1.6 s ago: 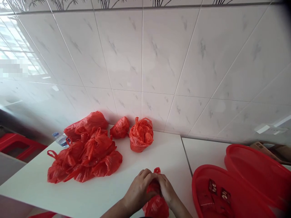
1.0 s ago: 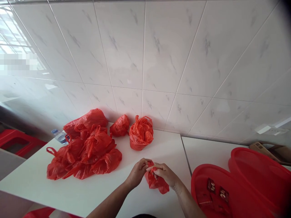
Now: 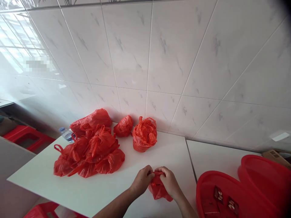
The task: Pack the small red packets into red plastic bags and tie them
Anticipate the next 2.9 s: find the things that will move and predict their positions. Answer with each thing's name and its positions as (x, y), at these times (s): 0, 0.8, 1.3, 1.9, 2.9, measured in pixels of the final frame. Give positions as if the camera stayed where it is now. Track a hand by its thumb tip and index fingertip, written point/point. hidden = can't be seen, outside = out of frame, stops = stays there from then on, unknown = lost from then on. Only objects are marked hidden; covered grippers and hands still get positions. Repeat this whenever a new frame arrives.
red plastic bag: (159, 187) (159, 184) (161, 186) (126, 153) hidden
left hand: (152, 175)/(151, 177) (142, 179)/(143, 180) (158, 199)/(160, 175) (122, 147)/(126, 148) (135, 128)/(135, 127)
right hand: (162, 176)/(155, 171) (169, 172)/(166, 171) (174, 178)/(173, 174) (177, 188)/(175, 186) unknown

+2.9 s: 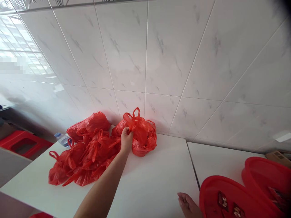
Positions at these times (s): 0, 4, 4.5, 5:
red plastic bag: (137, 126) (164, 199) (164, 192) (165, 192)
bunch of small red packets: (227, 206) hidden (217, 207) (226, 210)
left hand: (133, 132)/(133, 131) (149, 174)/(146, 178) (148, 175)/(146, 178) (150, 175)/(149, 177)

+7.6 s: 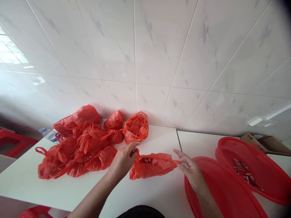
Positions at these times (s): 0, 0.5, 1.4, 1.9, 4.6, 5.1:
red plastic bag: (152, 167) (153, 189) (152, 177) (151, 177) hidden hidden
left hand: (134, 152)/(139, 144) (152, 164)/(158, 157) (150, 160)/(149, 164) (136, 179)/(137, 181) (137, 127)/(137, 130) (135, 128)/(136, 128)
right hand: (177, 161)/(179, 164) (151, 167)/(156, 180) (160, 161)/(155, 153) (165, 160)/(161, 157) (163, 174)/(162, 173) unknown

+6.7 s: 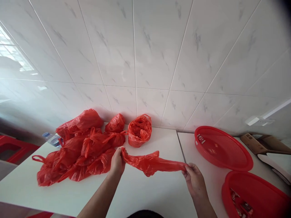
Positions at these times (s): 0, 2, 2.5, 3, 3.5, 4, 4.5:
red plastic bag: (150, 163) (163, 177) (161, 176) (164, 167) (167, 172) (163, 171) (160, 171)
bunch of small red packets: (241, 205) hidden (200, 198) (205, 193) (172, 176) (160, 169) (155, 169)
left hand: (124, 149)/(125, 149) (143, 158)/(146, 160) (140, 159)/(143, 159) (150, 161)/(149, 157) (157, 166)/(158, 158) (148, 160)/(148, 155) (145, 167)/(148, 151)

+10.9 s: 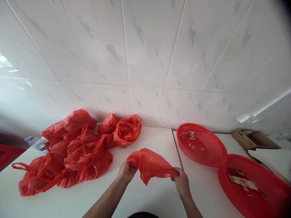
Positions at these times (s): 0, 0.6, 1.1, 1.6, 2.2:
red plastic bag: (150, 165) (156, 183) (146, 170) (151, 174) (149, 173)
bunch of small red packets: (243, 182) (243, 182) (243, 182) (237, 197) (215, 203)
red plastic basket: (255, 188) (255, 188) (255, 188) outside outside
left hand: (137, 158)/(137, 159) (145, 183)/(149, 178) (132, 165)/(130, 166) (138, 164)/(139, 165) (136, 163)/(137, 165)
right hand: (170, 172)/(170, 169) (166, 163)/(167, 166) (207, 176)/(209, 171) (209, 202)/(208, 201) (202, 185)/(211, 184)

